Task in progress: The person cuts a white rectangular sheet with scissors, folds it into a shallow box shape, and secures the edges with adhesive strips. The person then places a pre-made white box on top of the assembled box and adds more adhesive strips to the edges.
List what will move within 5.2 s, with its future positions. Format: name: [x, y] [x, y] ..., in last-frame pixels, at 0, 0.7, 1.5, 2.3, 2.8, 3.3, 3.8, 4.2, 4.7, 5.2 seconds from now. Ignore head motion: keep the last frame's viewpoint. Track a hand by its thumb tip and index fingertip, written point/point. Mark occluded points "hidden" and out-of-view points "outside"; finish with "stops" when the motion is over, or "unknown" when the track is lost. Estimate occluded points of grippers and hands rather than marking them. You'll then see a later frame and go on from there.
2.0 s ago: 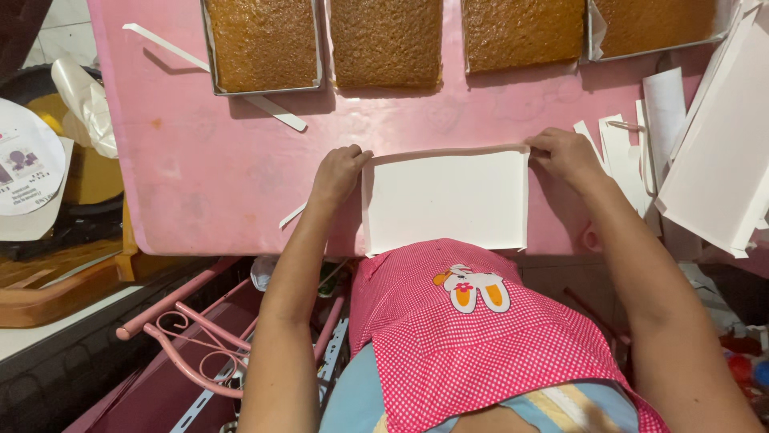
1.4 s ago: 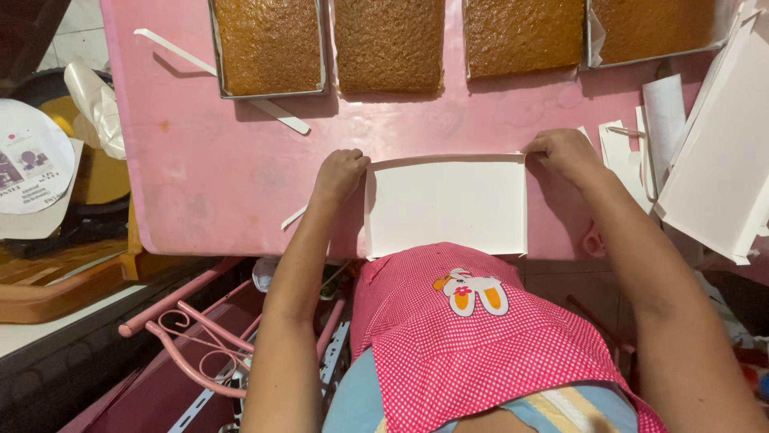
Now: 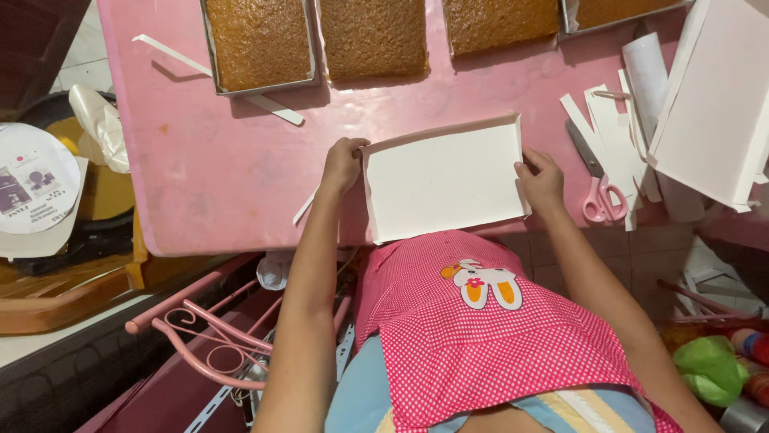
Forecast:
shallow white paper tray: [446, 180] [441, 172] [446, 163] [467, 167] [468, 165] [466, 165] [454, 156] [441, 157] [436, 158] [435, 159]
left hand: [358, 152]/[369, 142] [367, 185]/[349, 164] [395, 192]/[375, 167] [427, 194]/[410, 166] [430, 192]/[410, 167] [425, 205]/[399, 184] [402, 198]/[376, 178] [389, 195]/[365, 172] [416, 185]/[402, 153] [486, 185]/[483, 152]
right hand: [516, 163]/[522, 144] [521, 184]/[533, 164] [528, 182]/[536, 159] [545, 197]/[555, 166] [546, 206]/[548, 183] [538, 201]/[539, 175] [517, 180]/[523, 154] [497, 182]/[502, 159] [513, 188]/[520, 165] [583, 204]/[584, 196]

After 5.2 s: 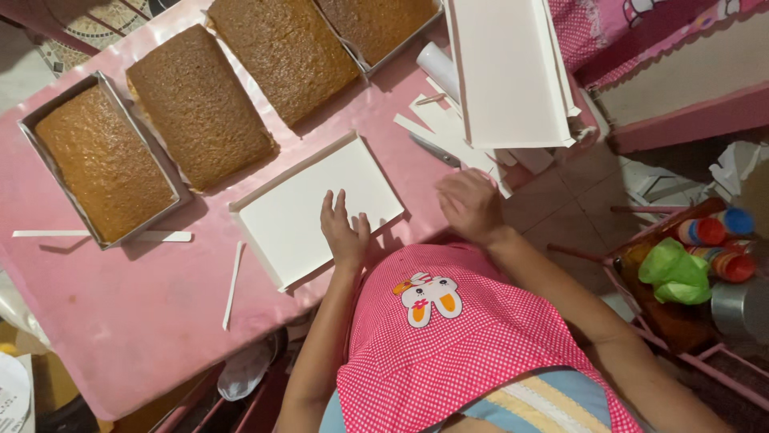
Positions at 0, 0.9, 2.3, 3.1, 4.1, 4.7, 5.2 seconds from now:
stack of white paper trays: [511, 60] [505, 57] [509, 50] [463, 71] [310, 208] [317, 208] [300, 213]
left hand: [363, 215]/[342, 190] [453, 179]/[443, 153] [496, 90]/[461, 71] [438, 129]/[408, 116] [312, 263]/[318, 263] [267, 263]/[251, 263] [266, 256]/[227, 256]
right hand: [435, 197]/[432, 190] [505, 133]/[511, 124] [541, 70]/[558, 48] [517, 60]/[514, 55] [312, 165]/[308, 159] [303, 162]/[305, 160] [320, 152]/[314, 145]

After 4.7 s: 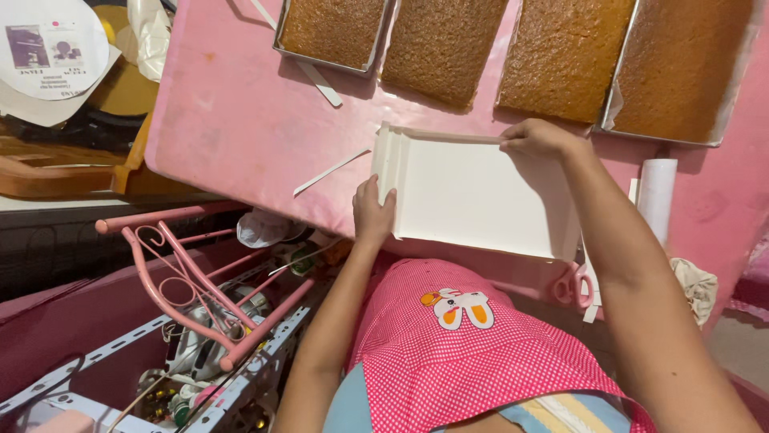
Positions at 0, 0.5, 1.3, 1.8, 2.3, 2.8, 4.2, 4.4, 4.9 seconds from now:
stack of white paper trays: [475, 192] [463, 187] [423, 177] [345, 155] [325, 159] [313, 146] [322, 155] stops
bunch of white paper strips: [591, 283] [591, 283] [591, 283] [591, 283] [591, 283] [591, 283] [591, 283] [647, 242] [630, 226]
left hand: [394, 189]/[378, 175] [399, 184]/[369, 152] [364, 167]/[332, 132] [284, 142]/[253, 112] [277, 144]/[241, 113] [411, 187]/[411, 146] [533, 263]/[542, 226] [525, 261]/[535, 227] [521, 260]/[529, 227]
right hand: [500, 146]/[498, 144] [523, 155]/[526, 146] [490, 188]/[502, 179] [401, 173]/[425, 152] [382, 171]/[408, 150] [511, 217]/[522, 204] [612, 272]/[626, 260] [594, 272]/[635, 248] [594, 262]/[624, 240]

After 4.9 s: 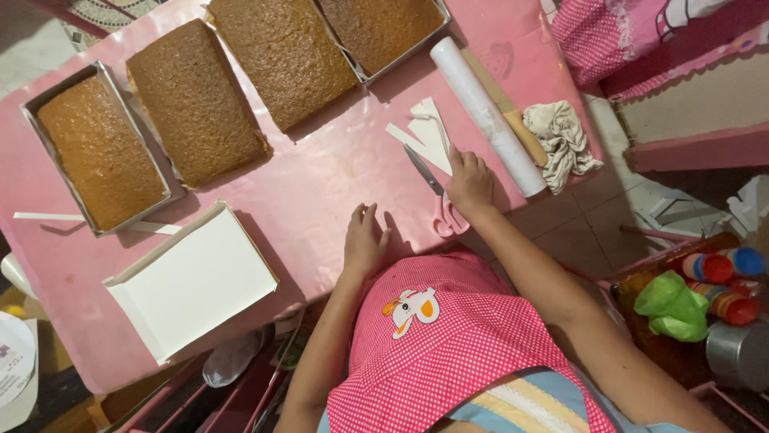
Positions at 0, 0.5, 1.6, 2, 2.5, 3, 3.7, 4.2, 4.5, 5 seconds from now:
bunch of white paper strips: [430, 141] [421, 142] [371, 171] [348, 191] [291, 216] [204, 238] [113, 284] [87, 312] [111, 313] [112, 316]
left hand: [389, 231]/[373, 202] [402, 237]/[390, 210] [363, 215]/[353, 194] [366, 214]/[361, 203] [319, 218]/[324, 223] [229, 257]/[243, 263] [122, 320]/[115, 314] [100, 343]/[90, 337] [110, 327]/[88, 327] [159, 290]/[143, 278]
right hand: [452, 180]/[452, 147] [438, 175]/[449, 140] [393, 209]/[394, 193] [373, 213]/[375, 202] [311, 238]/[306, 228] [237, 255]/[235, 255] [143, 314]/[139, 305] [169, 298]/[168, 289] [181, 291]/[179, 284] [209, 268]/[204, 263]

